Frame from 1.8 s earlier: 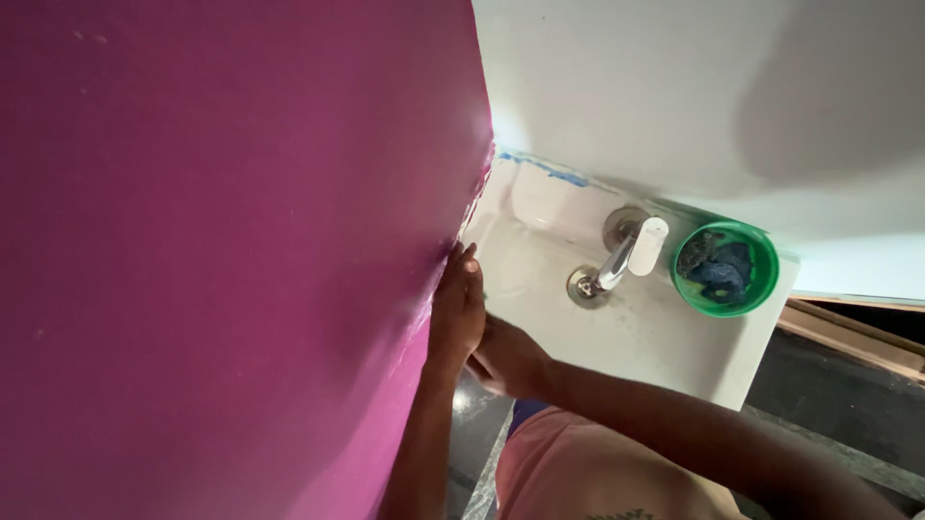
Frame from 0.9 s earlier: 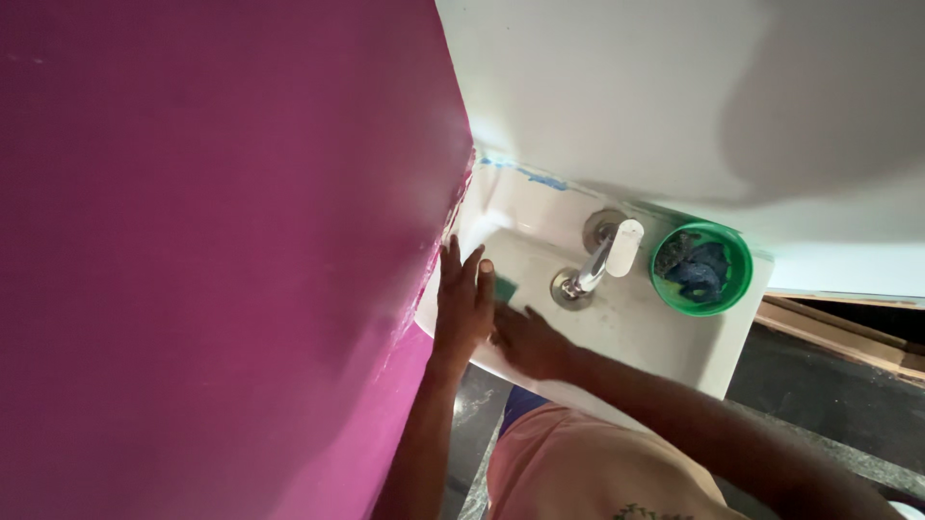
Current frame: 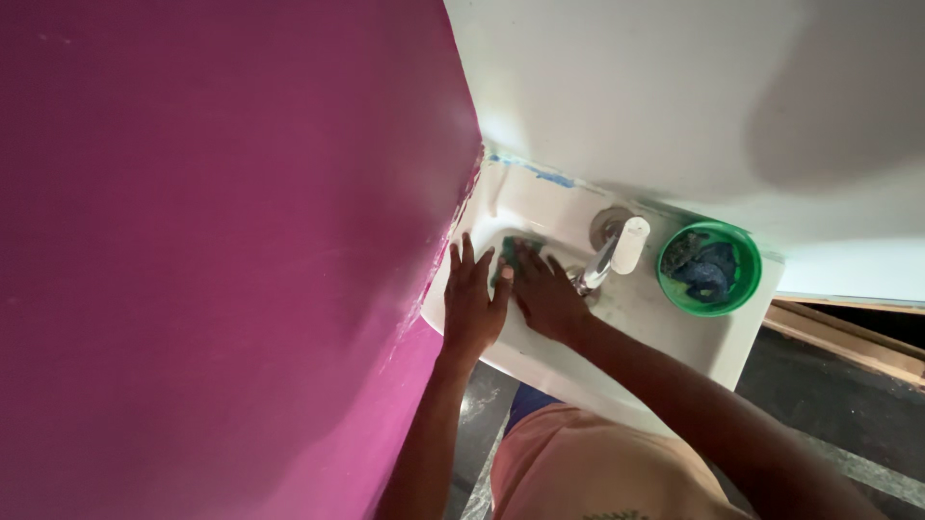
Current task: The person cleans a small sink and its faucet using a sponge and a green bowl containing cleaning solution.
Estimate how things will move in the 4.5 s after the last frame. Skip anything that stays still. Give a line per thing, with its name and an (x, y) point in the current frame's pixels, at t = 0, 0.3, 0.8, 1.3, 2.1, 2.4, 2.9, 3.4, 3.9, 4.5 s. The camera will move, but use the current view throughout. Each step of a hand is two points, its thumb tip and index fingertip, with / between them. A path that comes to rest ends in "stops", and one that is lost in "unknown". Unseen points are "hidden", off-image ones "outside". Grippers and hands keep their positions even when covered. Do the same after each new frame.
green scouring pad: (516, 256) (528, 299) (517, 279) (534, 284) (528, 286) (515, 297) (501, 308) (524, 347) (565, 359) (534, 354)
left hand: (509, 273)/(492, 250) (509, 272)/(490, 251) (508, 275)/(491, 256) (512, 276)/(500, 263) (490, 272)/(488, 264) (485, 271)/(483, 263) (477, 266)/(477, 255) (481, 268)/(487, 265) (511, 276)/(515, 272) (508, 279)/(512, 273)
right hand: (520, 302)/(507, 270) (536, 331)/(519, 312) (533, 319)/(505, 290) (545, 320)/(528, 292) (546, 321)/(521, 291) (532, 326)/(508, 303) (492, 359)/(480, 325) (537, 368)/(517, 346) (576, 374)/(561, 366) (537, 369)/(527, 354)

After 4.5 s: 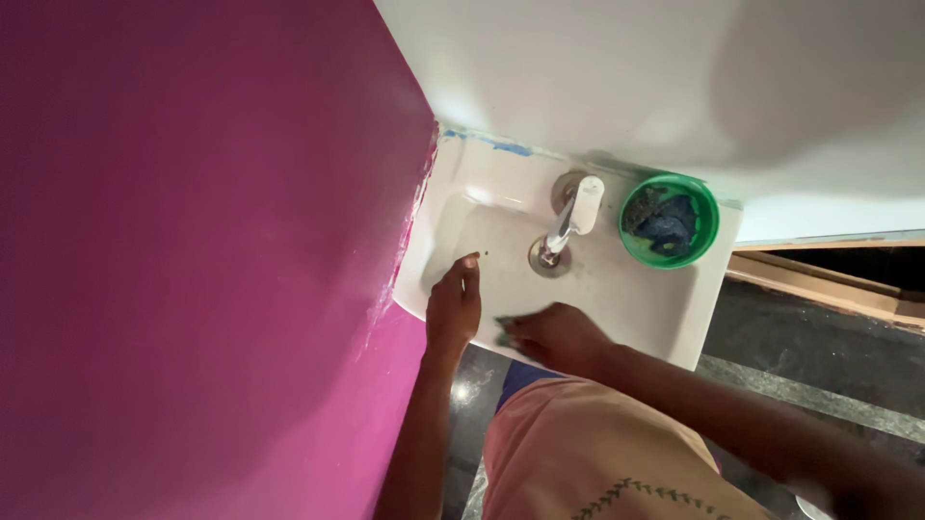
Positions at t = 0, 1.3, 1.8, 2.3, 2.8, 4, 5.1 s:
green scouring pad: (509, 331) (585, 352) (624, 351) (632, 342) (656, 287) (641, 266) (575, 280)
left hand: (472, 259)/(478, 254) (519, 276)/(519, 269) (534, 282)/(529, 275) (557, 281)/(545, 270) (579, 290)/(562, 276) (590, 293)/(573, 277) (574, 296)/(557, 275)
right hand: (513, 345)/(502, 332) (591, 370)/(574, 347) (623, 370)/(608, 350) (632, 367)/(612, 347) (669, 329)/(651, 310) (659, 307)/(647, 277) (601, 313)/(579, 297)

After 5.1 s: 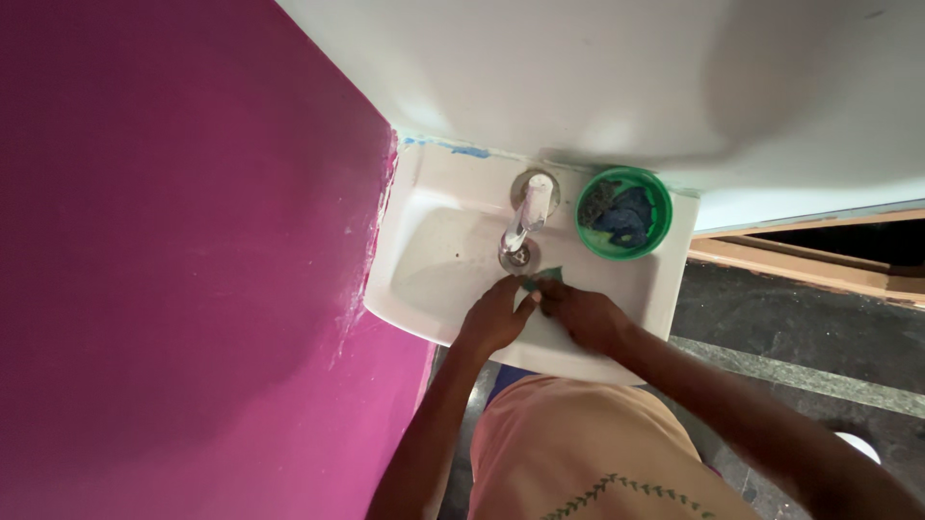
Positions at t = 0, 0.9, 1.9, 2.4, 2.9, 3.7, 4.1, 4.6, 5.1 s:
green scouring pad: (542, 280) (652, 205) (444, 248) (465, 175) (504, 164) (545, 192) (544, 196) (542, 180) (540, 197)
green bowl with scrubbers: (623, 212) (631, 222) (453, 263) (452, 185) (451, 174) stops
left hand: (536, 297)/(521, 277) (602, 245)/(594, 249) (424, 293)/(433, 281) (436, 211)/(433, 208) (435, 228)/(401, 213) (525, 229)/(528, 200) (520, 226)/(521, 197) (524, 228)/(522, 205) (523, 227)/(524, 213)
right hand: (569, 312)/(547, 297) (665, 223)/(664, 198) (480, 269)/(447, 240) (472, 173)/(475, 161) (524, 177)/(514, 153) (559, 247)/(535, 204) (556, 245)/(533, 209) (552, 224)/(538, 191) (545, 237)/(537, 217)

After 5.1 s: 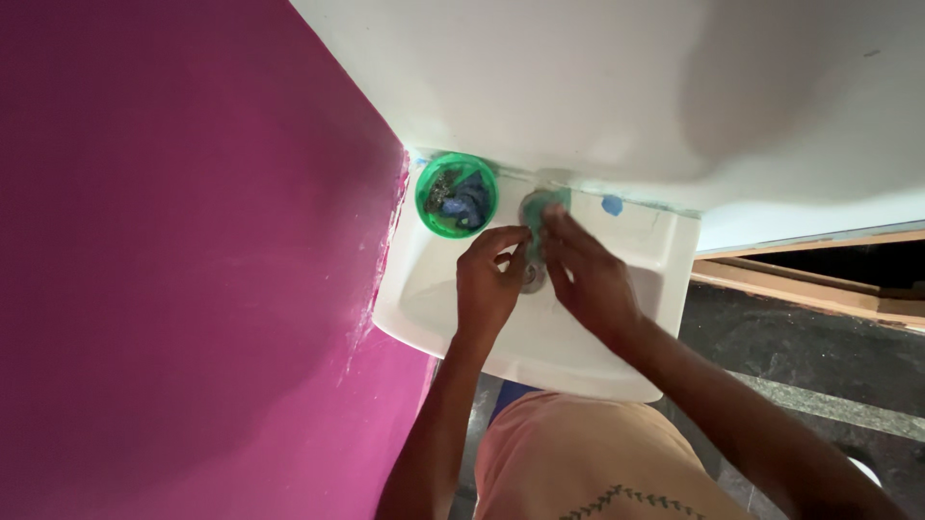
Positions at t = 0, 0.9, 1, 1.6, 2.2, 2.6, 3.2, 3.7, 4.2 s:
green scouring pad: (543, 215) (541, 256) (543, 252) (531, 300) (491, 279) (512, 253) (518, 246) (523, 239) (530, 291)
left hand: (526, 245)/(528, 232) (527, 250)/(523, 226) (527, 251)/(523, 227) (516, 275)/(513, 272) (472, 274)/(477, 270) (529, 258)/(514, 235) (526, 236)/(538, 236) (522, 233)/(535, 250) (494, 254)/(545, 274)
right hand: (548, 254)/(540, 235) (556, 238)/(560, 235) (558, 232)/(562, 228) (536, 292)/(533, 280) (547, 292)/(528, 279) (593, 263)/(579, 251) (586, 256)/(571, 244) (574, 260)/(561, 247) (545, 278)/(537, 274)

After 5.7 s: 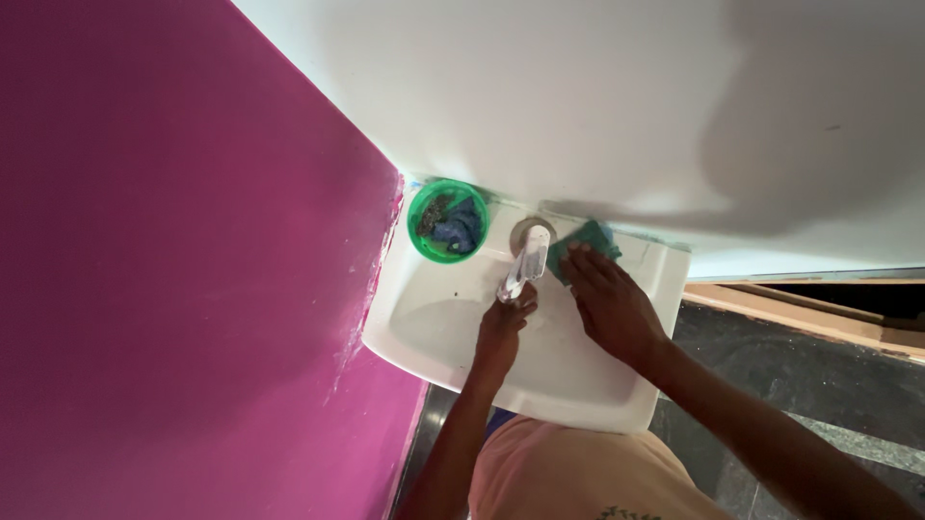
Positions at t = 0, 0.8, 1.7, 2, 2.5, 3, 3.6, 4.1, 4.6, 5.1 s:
green scouring pad: (582, 250) (596, 263) (611, 255) (625, 259) (636, 264) (639, 285) (644, 291) (640, 319) (634, 355) (627, 400)
left hand: (513, 298)/(524, 287) (569, 308)/(559, 273) (586, 313)/(580, 264) (591, 318)/(582, 265) (599, 329)/(594, 271) (601, 336)/(600, 277) (601, 360)/(595, 304) (590, 376)/(582, 337) (588, 390)/(585, 362) (583, 396)/(577, 360)
right hand: (581, 294)/(565, 254) (584, 312)/(578, 266) (599, 294)/(603, 255) (609, 296)/(610, 260) (620, 303)/(629, 266) (627, 323)/(631, 287) (636, 337)/(635, 300) (641, 354)/(638, 340) (637, 393)/(629, 383) (630, 425)/(624, 409)

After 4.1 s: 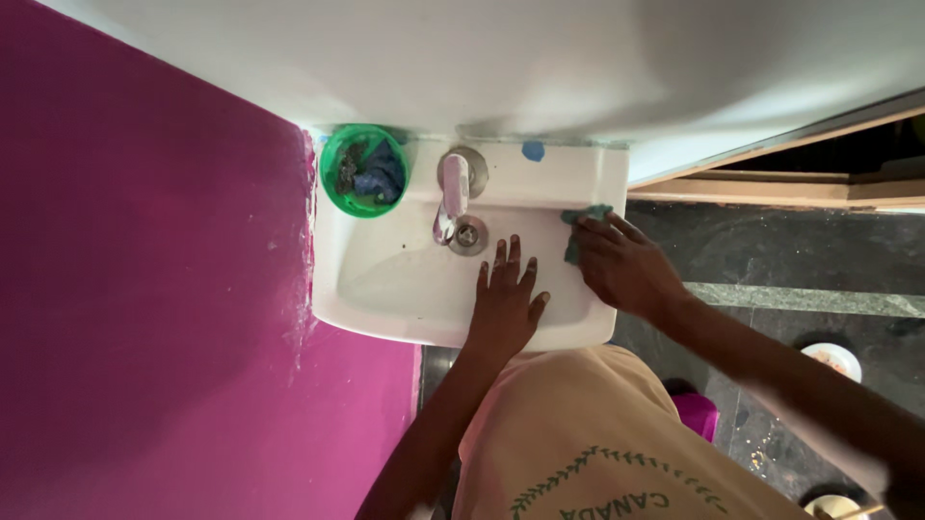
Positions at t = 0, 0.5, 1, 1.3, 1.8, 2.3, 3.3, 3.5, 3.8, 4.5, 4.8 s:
green scouring pad: (584, 231) (584, 268) (583, 314) (585, 320) (570, 318) (540, 322) (518, 327) (517, 326) (504, 335) (504, 339) (470, 344)
left hand: (545, 298)/(532, 261) (546, 312)/(541, 286) (543, 319)/(533, 286) (542, 319)/(527, 279) (539, 307)/(523, 282) (532, 309)/(531, 289) (534, 347)/(537, 325) (536, 342)/(538, 334) (511, 347)/(518, 328) (512, 359)/(522, 355) (484, 351)/(487, 349)
right hand: (590, 266)/(585, 253) (591, 304)/(583, 297) (588, 337)/(581, 323) (605, 351)/(579, 335) (580, 346)/(573, 339) (547, 347)/(545, 342) (559, 285)/(547, 275) (556, 289)/(545, 278) (554, 292)/(541, 278) (533, 295)/(522, 280) (533, 294)/(521, 278)

